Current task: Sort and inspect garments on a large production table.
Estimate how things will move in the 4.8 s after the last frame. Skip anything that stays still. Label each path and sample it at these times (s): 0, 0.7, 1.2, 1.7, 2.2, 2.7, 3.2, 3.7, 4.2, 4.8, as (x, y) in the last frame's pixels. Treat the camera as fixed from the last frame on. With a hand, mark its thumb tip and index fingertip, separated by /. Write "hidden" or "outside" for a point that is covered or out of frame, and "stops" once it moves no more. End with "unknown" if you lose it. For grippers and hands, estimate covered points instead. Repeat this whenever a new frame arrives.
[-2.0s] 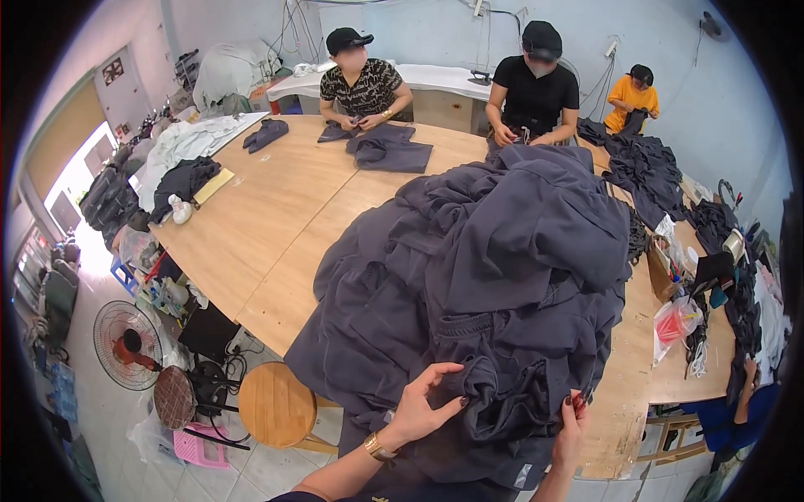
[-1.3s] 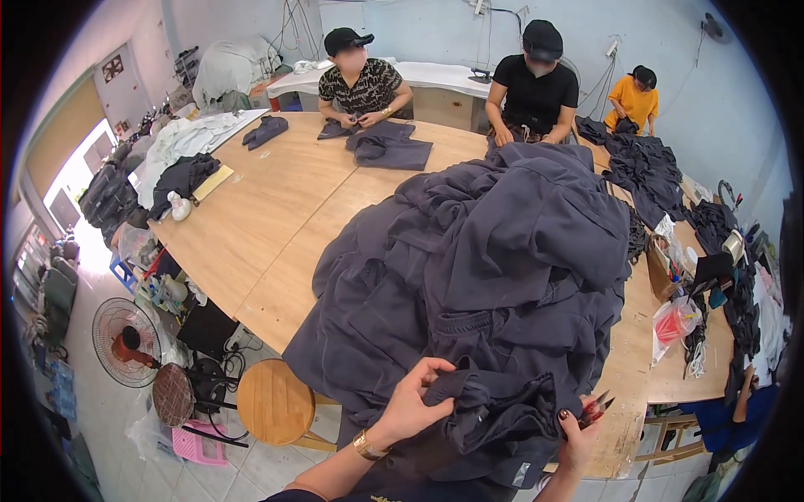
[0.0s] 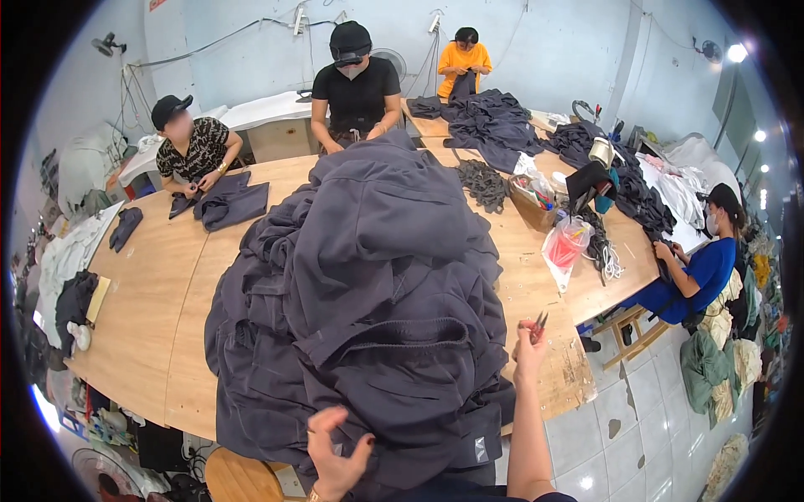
red thread snips: (539, 326) (521, 188) (549, 207) (532, 313) (526, 315) (504, 316) (521, 324) stops
left hand: (369, 440)/(344, 416) outside outside outside outside outside/(357, 492) outside outside outside outside
right hand: (521, 326)/(522, 324) (529, 198)/(530, 175) (540, 221)/(536, 216) (530, 319)/(532, 312) (529, 322)/(531, 314) (513, 321)/(517, 318) (526, 326)/(528, 318) (521, 326)/(524, 317) stops

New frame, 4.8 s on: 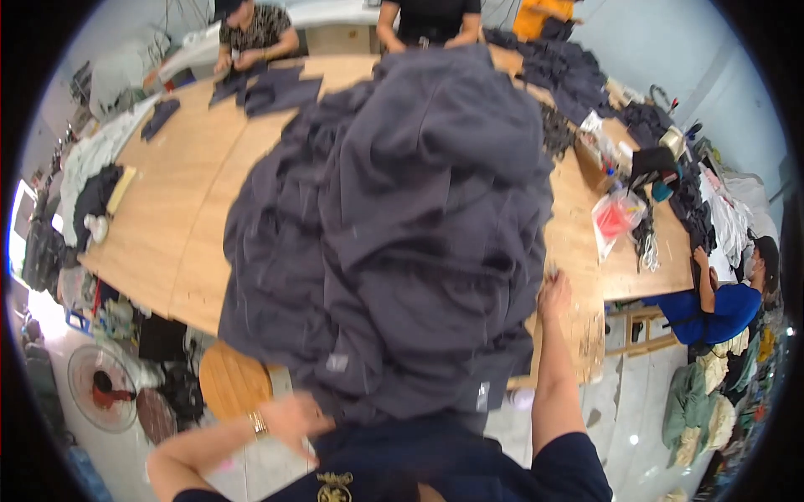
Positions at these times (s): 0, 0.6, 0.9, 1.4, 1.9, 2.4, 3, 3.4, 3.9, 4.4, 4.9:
red thread snips: (553, 276) (574, 299) (523, 274) (566, 293) (484, 263) (523, 291) (651, 253) (578, 263) (547, 291) (545, 293) (545, 297)
dark gray shorts: (425, 324) (425, 324) (426, 314) (395, 330) (411, 315) (416, 315) (454, 299) (438, 304) stops
left hand: (323, 458)/(331, 422) (352, 270)/(346, 257) (367, 276)/(355, 236) (233, 223)/(275, 221) (326, 260)/(327, 247) (344, 277)/(324, 241) (300, 283)/(274, 241) (340, 321)/(338, 285) outside outside outside
right hand: (554, 277)/(557, 273) (552, 290)/(556, 277) (494, 272)/(511, 248) (514, 274)/(523, 262) (467, 263)/(494, 231) (486, 299)/(507, 299) (622, 230)/(621, 224) (560, 253)/(565, 250) (543, 300)/(551, 297) stops

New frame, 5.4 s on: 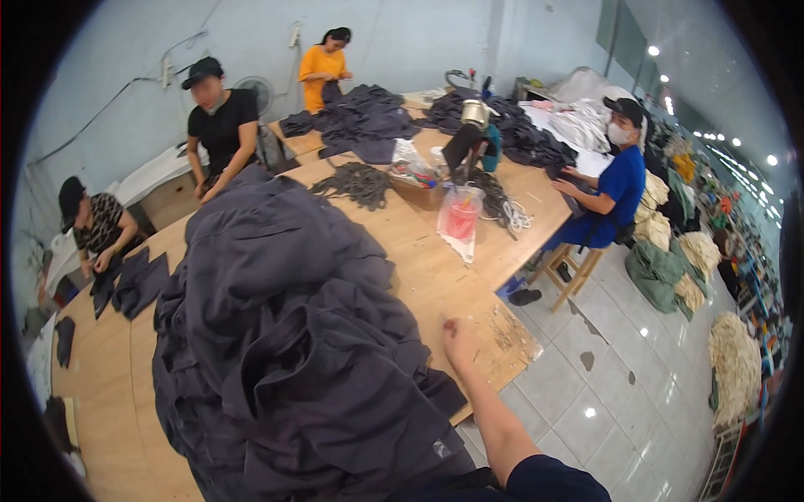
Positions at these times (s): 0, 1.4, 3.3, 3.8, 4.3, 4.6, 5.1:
red thread snips: (450, 325) (464, 309) stops
left hand: outside (433, 492)/(441, 486) unknown
right hand: (445, 324)/(449, 320) (439, 325)/(441, 311) (460, 319)/(461, 307) (464, 320)/(464, 309) (462, 320)/(463, 308) (464, 319)/(468, 311) (474, 311)/(473, 305)

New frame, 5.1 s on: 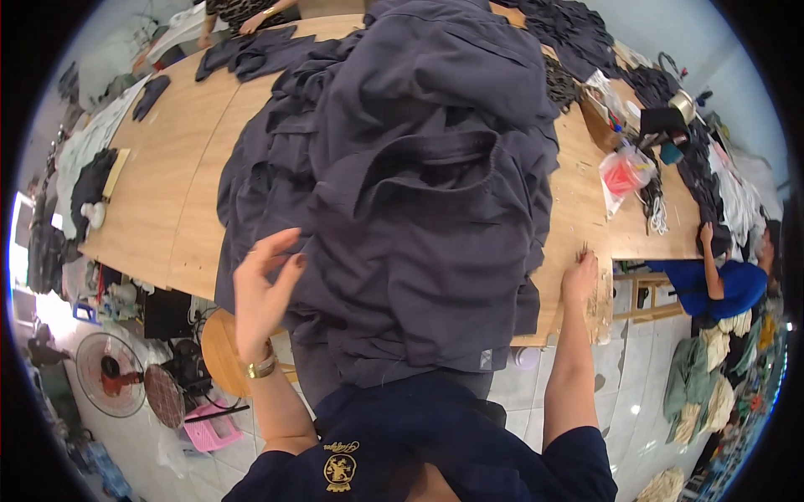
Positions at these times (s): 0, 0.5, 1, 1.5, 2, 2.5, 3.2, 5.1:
red thread snips: (583, 255) (577, 252) (580, 258) (579, 254) (574, 278) (436, 296) (361, 343) (553, 218)
dark gray shorts: (421, 251) (424, 241) (283, 128) (223, 93) stops
dark gray shorts: hidden hidden (349, 266) (349, 266) (352, 258) (327, 277) (309, 310) (412, 289)
left hand: (302, 260)/(292, 231) (358, 244)/(345, 220) (143, 46)/(157, 43) (212, 134)/(220, 137) (358, 236)/(343, 227) (345, 298)/(321, 296) (393, 305)/(397, 316) (372, 180)/(348, 151)
right hand: (580, 260)/(583, 254) (579, 259)/(583, 251) (581, 256)/(584, 252) (580, 258)/(584, 253) (568, 268)/(576, 255) (475, 267)/(471, 261) (408, 304)/(409, 296) (538, 207)/(557, 206)

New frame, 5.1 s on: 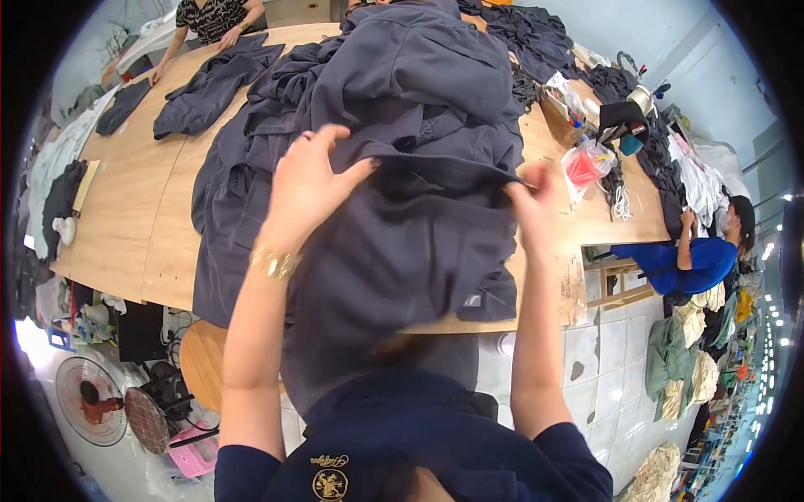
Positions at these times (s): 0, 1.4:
red thread snips: (533, 187) (523, 264)
dark gray shorts: (421, 245) (458, 269)
left hand: (362, 167)/(339, 141) (302, 163)/(287, 147)
right hand: (512, 192)/(530, 189) (512, 274)/(532, 258)

